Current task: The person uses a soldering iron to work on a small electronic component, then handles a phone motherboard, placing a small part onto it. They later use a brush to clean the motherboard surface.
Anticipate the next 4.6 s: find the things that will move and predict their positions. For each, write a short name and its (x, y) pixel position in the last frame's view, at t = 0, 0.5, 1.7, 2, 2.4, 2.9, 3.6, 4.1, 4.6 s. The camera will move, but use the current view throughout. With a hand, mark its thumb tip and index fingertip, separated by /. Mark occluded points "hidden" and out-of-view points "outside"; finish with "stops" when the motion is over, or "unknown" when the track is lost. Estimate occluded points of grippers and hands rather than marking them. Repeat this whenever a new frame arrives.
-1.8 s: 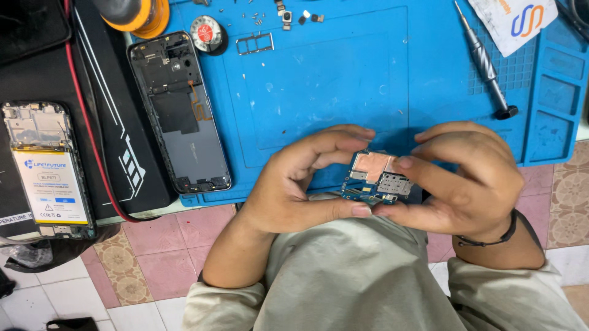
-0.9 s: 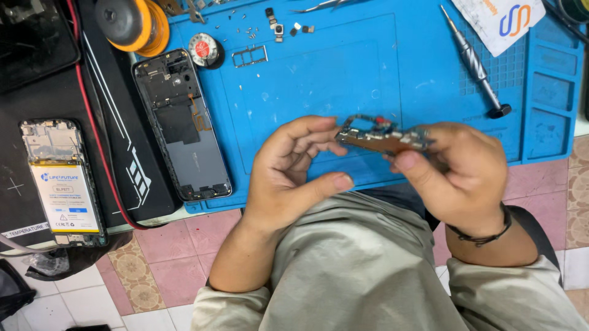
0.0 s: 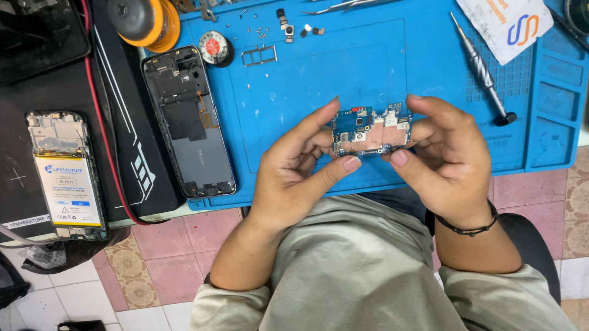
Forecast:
phone motherboard with copper shielding: (371, 131) (372, 134) (372, 133) (367, 130) (383, 95) (391, 106) (354, 141) (364, 127) (363, 131)
left hand: (353, 168)/(335, 109) (355, 173)/(337, 108) (353, 170)/(335, 111) (353, 166)/(331, 105) (343, 138)/(331, 92) (351, 140)/(345, 94) (335, 140)/(354, 140) (346, 162)/(330, 93) (346, 166)/(331, 103)
right hand: (394, 154)/(417, 107) (393, 161)/(415, 106) (392, 159)/(416, 106) (388, 149)/(406, 97) (412, 125)/(433, 61) (408, 152)/(432, 69) (361, 165)/(385, 111) (375, 157)/(393, 84) (375, 159)/(392, 90)

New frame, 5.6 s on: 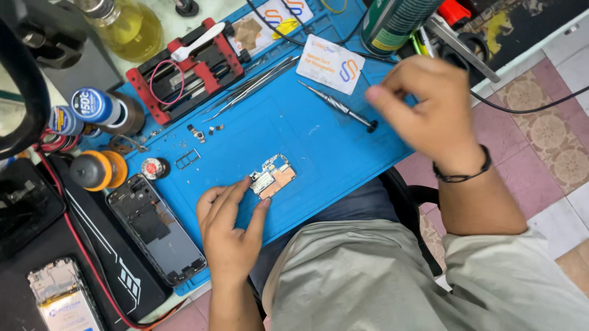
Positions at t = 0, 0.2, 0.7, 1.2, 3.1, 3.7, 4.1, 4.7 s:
phone motherboard with copper shielding: (272, 177) (273, 175) (266, 178) (270, 180) (243, 188) (246, 183) (248, 183) (246, 190)
black and yellow toothbrush: hidden hidden hidden hidden hidden (348, 108) (342, 133) (333, 144)
left hand: (266, 202)/(247, 179) (266, 201)/(247, 179) (261, 202)/(242, 183) (265, 204)/(247, 184) (256, 209)/(233, 185) (263, 206)/(229, 178) (263, 206)/(231, 179) (261, 208)/(232, 182)
right hand: (375, 94)/(390, 96) (450, 45)/(444, 38) (430, 14)/(432, 9) (460, 29)/(461, 27) unknown

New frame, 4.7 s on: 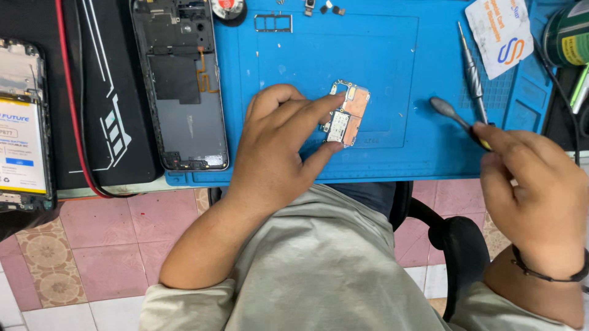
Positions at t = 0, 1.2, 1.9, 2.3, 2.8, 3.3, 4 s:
phone motherboard with copper shielding: (346, 114) (346, 115) (348, 118) (345, 125) (348, 122) (339, 92) (328, 124)
black and yellow toothbrush: (463, 124) (371, 151) (369, 154) (425, 121) (378, 160) (455, 129) (456, 129)
left hand: (340, 145)/(343, 93) (330, 143)/(340, 75) (333, 147)/(341, 79) (343, 158)/(346, 86) (344, 161)/(346, 82) (326, 117)/(324, 99) (323, 111)/(322, 83)
right hand: (489, 154)/(482, 129) (414, 163)/(392, 148) (413, 162)/(389, 148) (440, 154)/(432, 126) (422, 173)/(394, 150) (464, 158)/(471, 127) (464, 152)/(470, 123)

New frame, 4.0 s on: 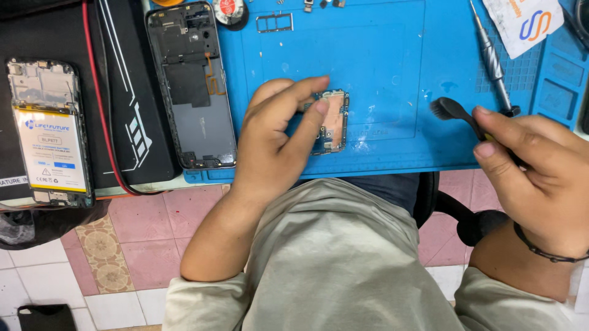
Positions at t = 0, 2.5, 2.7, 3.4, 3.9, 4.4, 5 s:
phone motherboard with copper shielding: (330, 120) (325, 127) (329, 128) (329, 133) stops
black and yellow toothbrush: (467, 120) hidden hidden (377, 123) (377, 127) (366, 159) (365, 152)
left hand: (324, 108)/(322, 80) (334, 158)/(327, 87) (329, 160)/(325, 85) (330, 163)/(326, 89) (330, 162)/(326, 90) (328, 163)/(326, 91) (323, 166)/(326, 91)

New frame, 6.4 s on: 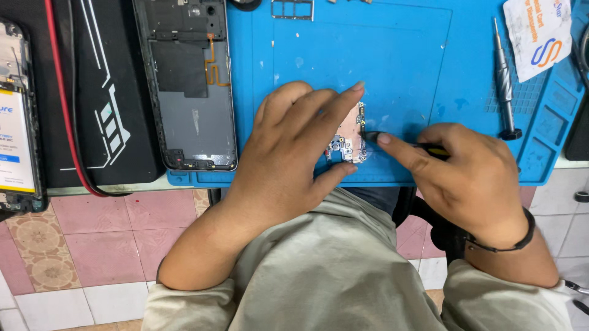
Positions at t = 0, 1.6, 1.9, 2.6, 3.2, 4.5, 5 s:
black and yellow toothbrush: (375, 137) hidden hidden hidden (373, 109) (357, 174) (379, 162)
left hand: (352, 171)/(359, 90) (345, 175)/(352, 89) (344, 180)/(350, 94) (337, 169)/(342, 74) (348, 172)/(341, 71) (342, 178)/(349, 87) (354, 192)/(356, 100)
right hand: (416, 160)/(387, 140) outside unknown

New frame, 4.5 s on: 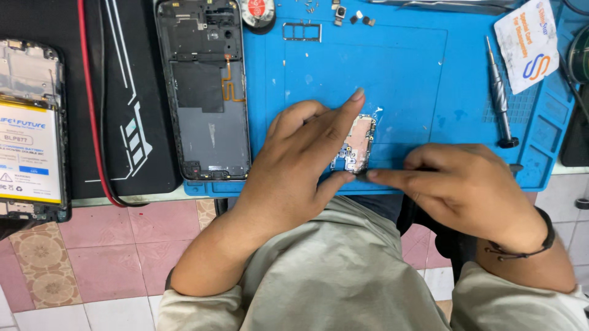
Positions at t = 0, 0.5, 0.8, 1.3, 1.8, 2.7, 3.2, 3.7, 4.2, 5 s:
phone motherboard with copper shielding: (356, 144) (361, 147) (370, 153) (375, 149) (375, 146) (375, 147) (376, 151) (373, 151) stops
black and yellow toothbrush: (364, 176) (385, 164) (391, 140) (388, 147) (376, 157) (393, 164) (395, 167) (395, 153) (385, 160) (375, 156)
left hand: (350, 179)/(357, 94) (362, 192)/(364, 106) (355, 180)/(368, 108) (357, 168)/(373, 104) (360, 174)/(372, 111) (358, 173)/(371, 112) (358, 176)/(371, 114) (356, 175)/(368, 116) (363, 179)/(370, 120) (360, 178)/(368, 120)
right hand: (410, 176)/(378, 167) (421, 182)/(403, 161) (420, 159)/(407, 139) (422, 165)/(403, 147) (419, 168)/(401, 155) (437, 180)/(409, 163) (437, 175)/(410, 163) (431, 175)/(404, 158) (417, 186)/(399, 166) (410, 167)/(393, 152)

